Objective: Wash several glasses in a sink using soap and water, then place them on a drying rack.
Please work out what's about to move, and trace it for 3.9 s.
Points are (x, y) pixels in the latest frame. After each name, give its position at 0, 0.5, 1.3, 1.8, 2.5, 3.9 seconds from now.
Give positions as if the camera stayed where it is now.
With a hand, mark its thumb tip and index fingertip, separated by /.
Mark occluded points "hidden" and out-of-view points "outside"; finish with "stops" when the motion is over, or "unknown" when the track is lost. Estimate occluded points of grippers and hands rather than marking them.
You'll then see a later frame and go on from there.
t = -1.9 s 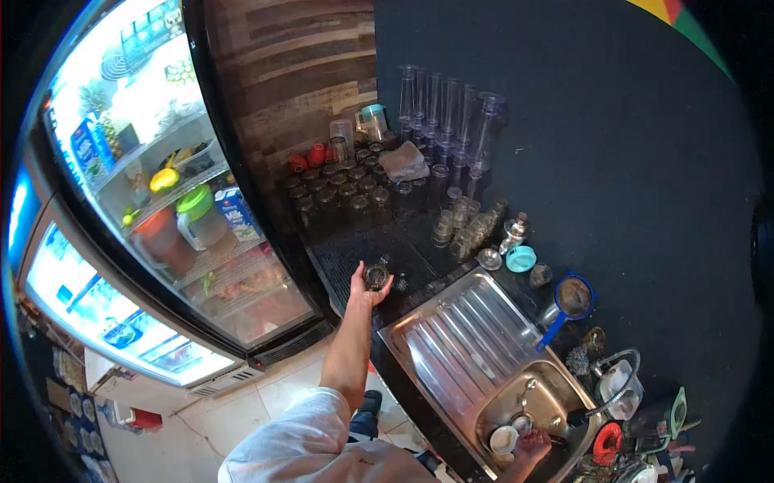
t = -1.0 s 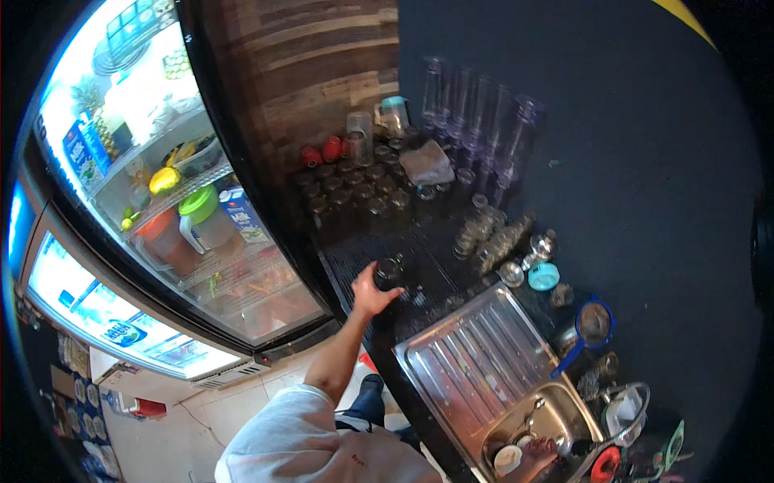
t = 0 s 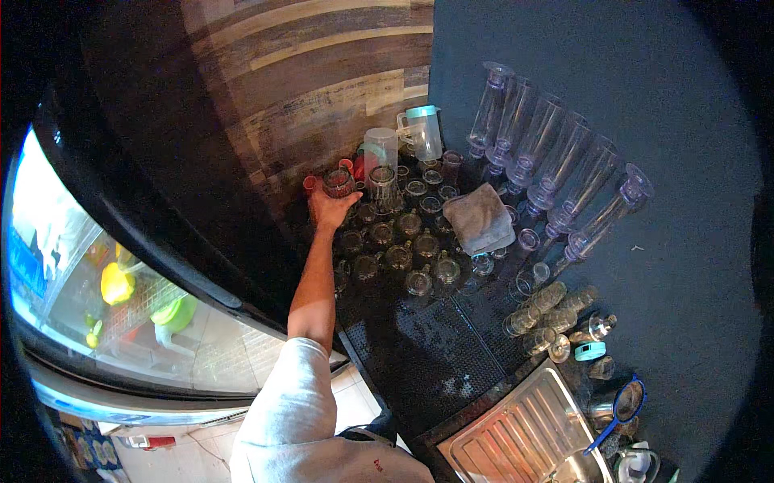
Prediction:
left hand: (357, 193)/(332, 178) (361, 202)/(335, 182) (351, 224)/(335, 200) (342, 230)/(332, 206) (332, 233)/(321, 206) (353, 205)/(341, 186)

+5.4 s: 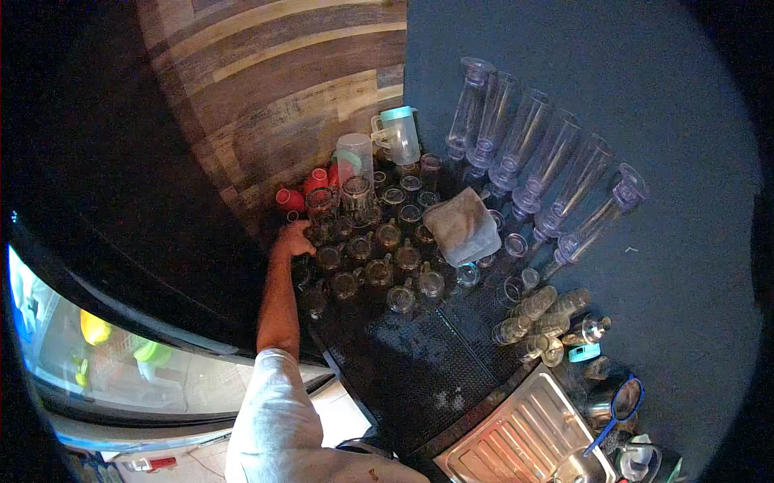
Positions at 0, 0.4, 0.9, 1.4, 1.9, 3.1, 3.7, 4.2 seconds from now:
left hand: (311, 252)/(307, 222) (302, 241)/(306, 221) (327, 217)/(314, 191) (359, 303)/(351, 292) (483, 442)/(488, 440) outside outside outside
right hand: outside outside outside outside/(549, 480) outside outside outside (614, 454)/(621, 445)

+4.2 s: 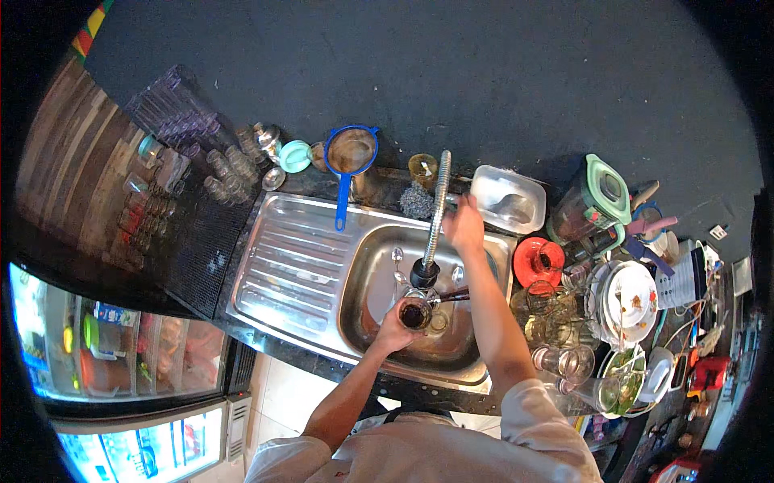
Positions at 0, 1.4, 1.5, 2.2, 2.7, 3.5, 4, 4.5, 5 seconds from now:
small drinking glass: (414, 314) (421, 297) (420, 296) (413, 291) (408, 295) (410, 302) (405, 304) (407, 300) (408, 295)
left hand: (430, 332)/(421, 304) (417, 314)/(424, 284) (416, 313)/(425, 284) (413, 306)/(422, 287) (397, 279)/(406, 282) (400, 290)/(417, 305) (396, 290)/(415, 306) (396, 287)/(414, 303) (398, 282)/(418, 303)
right hand: (455, 216)/(460, 202) (445, 285)/(445, 283) (445, 287)/(444, 284) (445, 279)/(446, 281) (445, 283)/(444, 283) (443, 291)/(444, 289) (439, 291)/(439, 288) (439, 286)/(440, 285) (445, 283)/(447, 282)

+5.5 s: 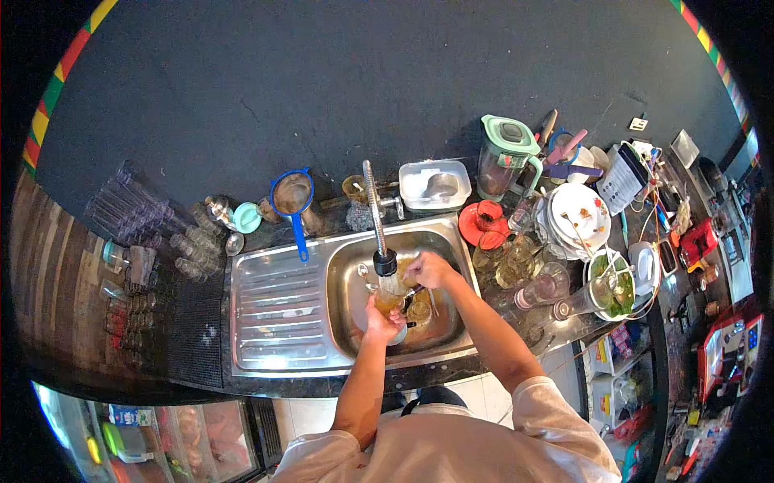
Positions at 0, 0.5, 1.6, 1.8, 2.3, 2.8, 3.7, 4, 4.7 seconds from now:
metal teaspoon: (402, 279) (398, 278) (393, 275) (396, 273) (393, 275) (397, 282) (437, 301) (432, 301) hidden
left hand: (374, 293)/(396, 300) (372, 294)/(394, 304) (368, 291)/(391, 302) (368, 291)/(391, 302) (367, 291)/(388, 302) (365, 291)/(386, 302) (396, 310)/(397, 292) (391, 297)/(395, 283) (377, 287)/(393, 293)
right hand: (410, 275)/(409, 275) (406, 275)/(406, 273) (404, 273)/(406, 272) (403, 272)/(408, 272) (405, 273)/(406, 269) (405, 279)/(405, 276) (461, 304)/(460, 308) (455, 309)/(454, 313) (450, 308)/(447, 310)

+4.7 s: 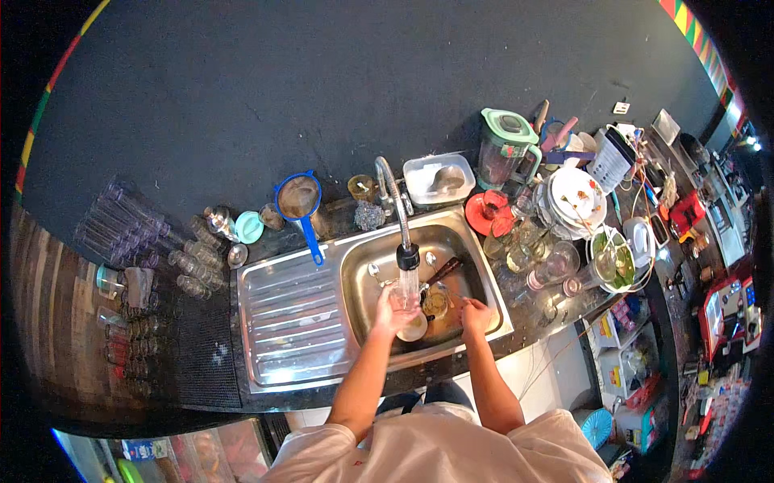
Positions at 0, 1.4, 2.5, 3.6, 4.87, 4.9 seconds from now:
small drinking glass: (403, 301) (378, 321) (376, 305) (394, 302) (398, 302) (391, 294)
gray dishwashing sponge: (447, 180) (431, 184) (459, 179) (408, 301) (408, 301) (404, 295)
left hand: (390, 285)/(405, 289) (394, 323)/(384, 310) (381, 305)/(382, 297) (387, 289)/(385, 280) (382, 288)/(387, 281) (380, 286)/(386, 279)
right hand: (462, 298)/(459, 299) (428, 194)/(430, 185) (460, 172)/(456, 169) (406, 304)/(399, 294) (405, 303)/(399, 305) (407, 297)/(400, 298)

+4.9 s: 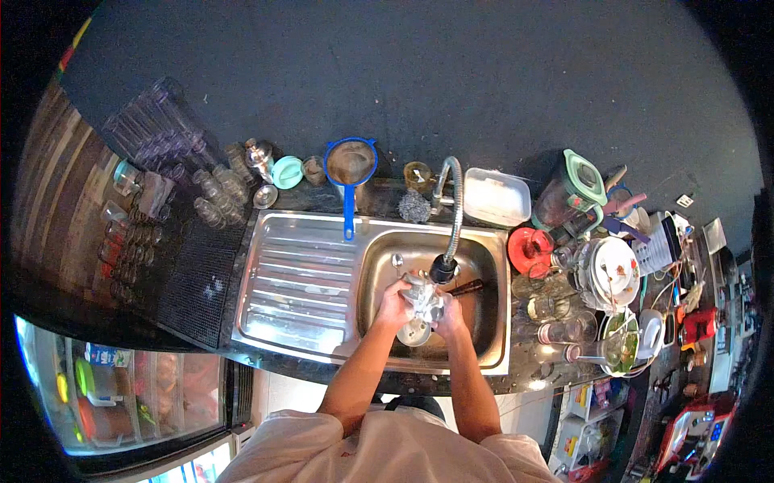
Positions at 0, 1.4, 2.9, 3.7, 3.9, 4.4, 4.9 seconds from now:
small drinking glass: (416, 295) (416, 289) (431, 305) (431, 304) (420, 307) stops
gray dishwashing sponge: (429, 302) (426, 301) (450, 302) (452, 298) (427, 310) (435, 300) (439, 304)
left hand: (409, 283)/(417, 277) (420, 281)/(427, 279) (423, 288)/(437, 294) (411, 285)/(428, 289) (394, 287)/(418, 296) (398, 279)/(427, 289) (412, 285)/(427, 293)
right hand: (430, 303)/(422, 301) (420, 303)/(418, 297) (438, 294)/(452, 290) (438, 299)/(442, 288) (424, 311)/(426, 298) (427, 304)/(438, 293) (433, 311)/(441, 294)

